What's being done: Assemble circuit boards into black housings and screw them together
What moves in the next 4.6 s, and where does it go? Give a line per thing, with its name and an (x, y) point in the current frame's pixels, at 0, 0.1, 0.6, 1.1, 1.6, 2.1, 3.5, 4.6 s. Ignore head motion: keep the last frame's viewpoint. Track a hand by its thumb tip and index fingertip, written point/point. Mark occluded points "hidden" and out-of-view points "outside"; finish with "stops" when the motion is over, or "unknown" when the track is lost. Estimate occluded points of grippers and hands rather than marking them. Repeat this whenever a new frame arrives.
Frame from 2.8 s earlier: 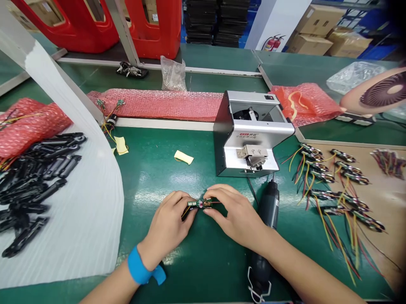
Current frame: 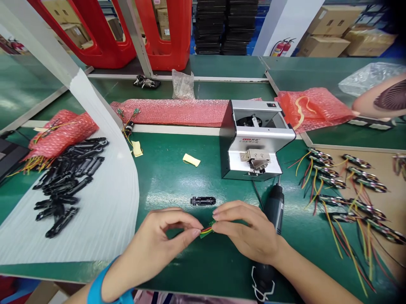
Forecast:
small green circuit board with red and yellow wires: (207, 230) (207, 229) (200, 222) (207, 215) (203, 206) (200, 200) (200, 202) (197, 197)
oblong black plastic housing: (203, 201) (203, 201) (203, 201) (203, 201) (203, 201) (203, 201) (203, 201) (193, 198)
left hand: (199, 229)/(202, 233) (197, 230)/(203, 232) (193, 228)/(194, 225) (201, 216)/(195, 222) (194, 212)/(194, 220) (191, 206)/(189, 218) (192, 212)/(193, 220) (195, 199)/(198, 194)
right hand: (220, 225)/(212, 228) (221, 224)/(212, 227) (214, 218)/(205, 218) (210, 219)/(205, 213) (208, 209)/(206, 205) (205, 202)/(202, 199) (203, 206)/(202, 201) (203, 202)/(204, 202)

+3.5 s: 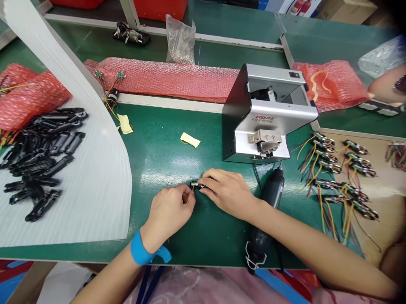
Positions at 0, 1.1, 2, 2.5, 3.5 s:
small green circuit board with red and yellow wires: (199, 185) (196, 180) (204, 182) (204, 182) (207, 182)
oblong black plastic housing: (199, 185) (191, 181) (199, 182) (199, 182) (207, 183)
left hand: (190, 194)/(191, 202) (193, 182)/(197, 177) (194, 180)/(196, 182) (194, 180)/(196, 183) (196, 180)/(198, 175)
right hand: (202, 188)/(200, 184) (202, 185)/(203, 185) (204, 188)/(203, 176) (208, 187)/(208, 178) (213, 187)/(210, 180)

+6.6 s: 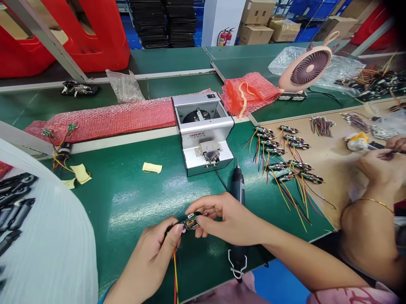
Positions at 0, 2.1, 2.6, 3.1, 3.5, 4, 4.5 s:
small green circuit board with red and yellow wires: (188, 224) hidden hidden hidden (187, 212) (187, 214) (184, 214)
oblong black plastic housing: (185, 225) hidden hidden hidden (184, 214) (183, 216) (181, 216)
black corded electric screwdriver: (238, 213) (246, 195) (287, 170) (316, 166) (293, 111) (282, 105) (296, 128)
right hand: (197, 224)/(185, 218) (245, 205)/(239, 196) (273, 184)/(263, 162) (243, 171)/(253, 164) (231, 108)/(253, 106) (217, 128)/(231, 118) (212, 131)/(224, 127)

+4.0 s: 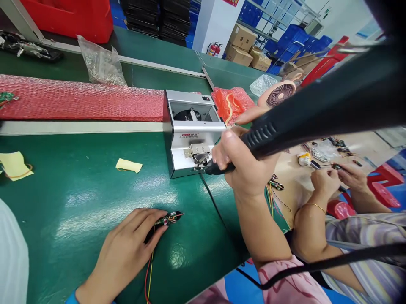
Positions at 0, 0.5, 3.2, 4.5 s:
left hand: (166, 228)/(167, 213) (164, 228)/(165, 210) (167, 221)/(170, 213) (167, 219)/(171, 210)
right hand: (226, 130)/(244, 122) (220, 132)/(232, 130) (175, 205)/(191, 199) unknown

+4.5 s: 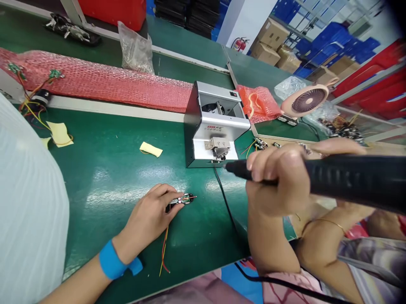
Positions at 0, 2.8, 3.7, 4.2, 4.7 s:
black corded electric screwdriver: hidden (375, 180) (293, 182) (269, 182) (249, 156)

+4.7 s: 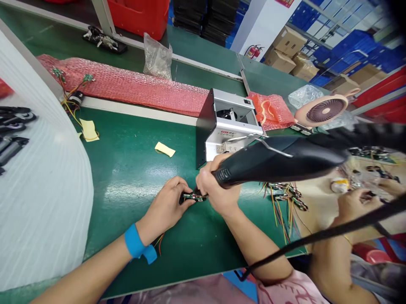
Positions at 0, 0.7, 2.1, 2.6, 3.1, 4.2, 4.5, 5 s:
small green circuit board with red and yellow wires: (193, 197) (195, 196) (193, 197) (193, 199) (193, 199) (212, 197) (207, 203) (214, 192)
oblong black plastic housing: (192, 197) (193, 196) (191, 198) (191, 200) (191, 199) (212, 197) (209, 202) (217, 191)
black corded electric screwdriver: (263, 162) (380, 142) hidden hidden hidden (263, 213) stops
left hand: (192, 200)/(192, 195) (191, 199)/(193, 193) (189, 200)/(196, 195) (189, 200)/(193, 204) (190, 200)/(196, 195) (201, 204)/(203, 188) (199, 202)/(197, 205) (204, 196)/(202, 200)
right hand: (203, 173)/(215, 173) (276, 131)/(294, 132) unknown

